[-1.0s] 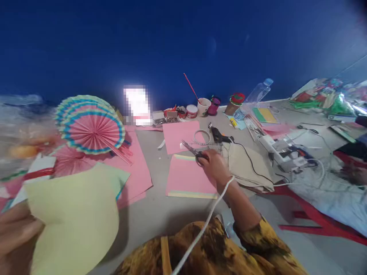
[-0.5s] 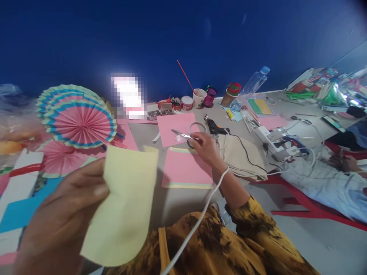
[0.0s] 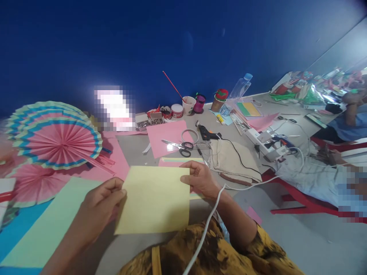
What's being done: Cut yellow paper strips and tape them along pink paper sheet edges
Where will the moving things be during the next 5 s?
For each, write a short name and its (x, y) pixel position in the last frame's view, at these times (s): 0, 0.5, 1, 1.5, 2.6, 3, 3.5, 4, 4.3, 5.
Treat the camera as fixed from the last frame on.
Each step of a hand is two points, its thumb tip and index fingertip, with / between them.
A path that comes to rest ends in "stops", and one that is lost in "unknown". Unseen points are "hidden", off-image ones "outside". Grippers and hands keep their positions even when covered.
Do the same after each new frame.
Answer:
yellow paper sheet: (156, 199) (168, 192) stops
clear plastic ruler: (203, 145) (203, 145) (203, 145) (203, 145) (192, 143) (204, 125) (158, 181) (177, 189) (177, 187) (166, 173)
black and silver pen: (201, 154) (201, 154) (202, 153) (206, 162) (198, 146) (217, 126) (176, 175) (217, 188) (213, 177) (194, 169)
left hand: (128, 190)/(120, 194) (159, 196)/(164, 183) (160, 198)/(164, 184) (159, 196)/(165, 185) (166, 191)/(171, 190) (166, 191)/(171, 189) (155, 185)/(161, 176) (166, 193)/(173, 185) (164, 192)/(170, 184) (159, 177)/(162, 172)
right hand: (179, 179)/(179, 170) (194, 165)/(193, 162) (204, 158)/(203, 153) (205, 158)/(200, 157) (200, 143)/(195, 140) (212, 130)/(212, 123) (174, 189)/(172, 179) (209, 196)/(214, 199) (207, 183)/(205, 184) (184, 183)/(186, 174)

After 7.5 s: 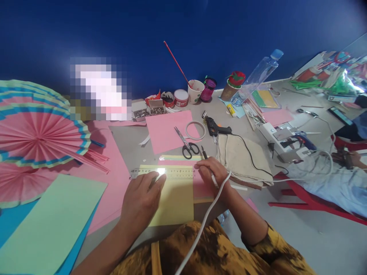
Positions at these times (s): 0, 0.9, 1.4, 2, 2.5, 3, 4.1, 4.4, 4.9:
clear plastic ruler: (165, 173) (145, 174) (143, 175) (157, 175) (164, 175) (165, 175) (165, 174) (184, 157) (210, 135)
black and silver pen: (209, 167) (153, 161) (152, 162) (183, 166) (212, 166) (211, 167) (199, 170) (221, 159) (218, 138)
left hand: (157, 183)/(165, 177) (159, 184)/(165, 177) (159, 184)/(165, 176) (157, 185)/(165, 178) (158, 185)/(167, 177) (159, 183)/(166, 178) (159, 183)/(159, 189) (151, 179)/(139, 170) (149, 180)/(142, 184)
right hand: (201, 167)/(196, 168) (146, 164)/(149, 166) (143, 165)/(146, 166) (176, 166)/(177, 169) (201, 164)/(201, 169) (200, 166)/(199, 170) (190, 178)/(191, 171) (209, 152)/(209, 155) (214, 144)/(211, 132)

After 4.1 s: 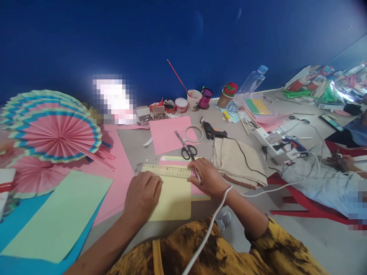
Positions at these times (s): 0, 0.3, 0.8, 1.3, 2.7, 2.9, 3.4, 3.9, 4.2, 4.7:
yellow paper sheet: (167, 193) (166, 193) (165, 195) (157, 193) (150, 158) (149, 155) (138, 157) (125, 163) (115, 167) (116, 163)
black-handled scissors: (185, 146) (185, 146) (185, 146) (184, 146) (176, 139) (180, 137) (180, 136) (169, 146) (171, 170) (161, 185)
clear plastic ruler: (166, 170) (183, 156) (206, 137) (200, 134) stops
black and silver pen: (196, 168) (213, 155) (213, 140) (206, 145) stops
left hand: (159, 181)/(159, 187) (152, 178)/(142, 169) (151, 178)/(144, 181) (144, 176)/(137, 166) (79, 168)/(111, 154) (139, 168)/(142, 160) (153, 203)/(157, 167) unknown
right hand: (188, 178)/(189, 172) (205, 152)/(205, 155) (211, 147)/(208, 136) (187, 153)/(190, 152) (168, 152)/(170, 149) (173, 148)/(174, 145) (170, 151)/(172, 146) (167, 153)/(164, 158) (166, 182)/(172, 188) (157, 197)/(165, 206)

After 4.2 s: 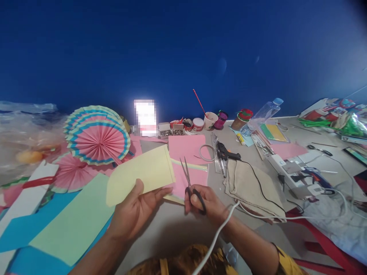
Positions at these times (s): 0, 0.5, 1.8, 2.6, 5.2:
black-handled scissors: (190, 186) (180, 200) (179, 201) (180, 198) (184, 192)
left hand: (145, 176)/(163, 177) (146, 178)/(160, 174) (149, 178)/(163, 174) (158, 184)/(165, 184) unknown
right hand: (187, 197)/(187, 204) (178, 212)/(179, 222) (176, 219)/(181, 224) (175, 211)/(179, 221) (176, 198)/(182, 213)

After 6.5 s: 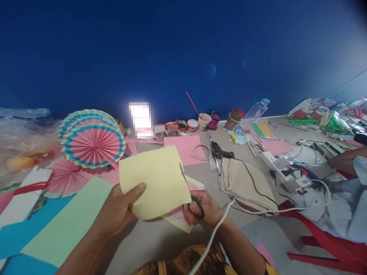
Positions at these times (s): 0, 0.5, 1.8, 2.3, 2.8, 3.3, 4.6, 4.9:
yellow paper sheet: (155, 182) (154, 182) (155, 184) (156, 187) (157, 189) (157, 189) (157, 190) (157, 193)
black-handled scissors: (190, 194) (189, 190) (187, 188) (189, 187) stops
left hand: (147, 182)/(150, 174) (149, 188)/(150, 179) (151, 191)/(152, 183) (150, 189)/(153, 183) (153, 194)/(156, 185) (152, 194)/(155, 186) (152, 197)/(156, 186) (151, 202)/(153, 187)
right hand: (183, 206)/(188, 214) (182, 202)/(187, 206) (180, 199)/(187, 205) (184, 197)/(191, 203) (182, 193)/(191, 200) (181, 194)/(190, 200) stops

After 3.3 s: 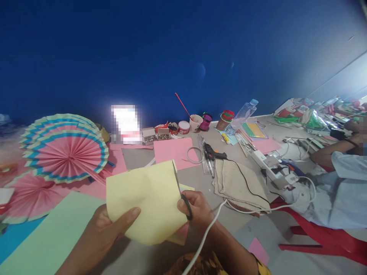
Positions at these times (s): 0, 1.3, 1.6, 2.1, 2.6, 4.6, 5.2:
yellow paper sheet: (146, 201) (147, 203) (147, 205) (148, 207) (116, 192) hidden hidden
black-handled scissors: (181, 192) (180, 194) (180, 193) (181, 190) (195, 168) (180, 165) (180, 165)
thin yellow paper strip: hidden hidden (181, 176) (181, 176) (181, 176) (187, 205) (187, 206)
left hand: (140, 209)/(145, 197) (140, 213)/(145, 197) (139, 217)/(142, 198) (139, 220)/(141, 201) (105, 189)/(121, 174) unknown
right hand: (173, 205)/(183, 210) (174, 207)/(180, 212) (173, 205)/(182, 212) (175, 199)/(183, 208) (195, 181)/(199, 178) (188, 180)/(185, 184) (189, 186)/(189, 191)

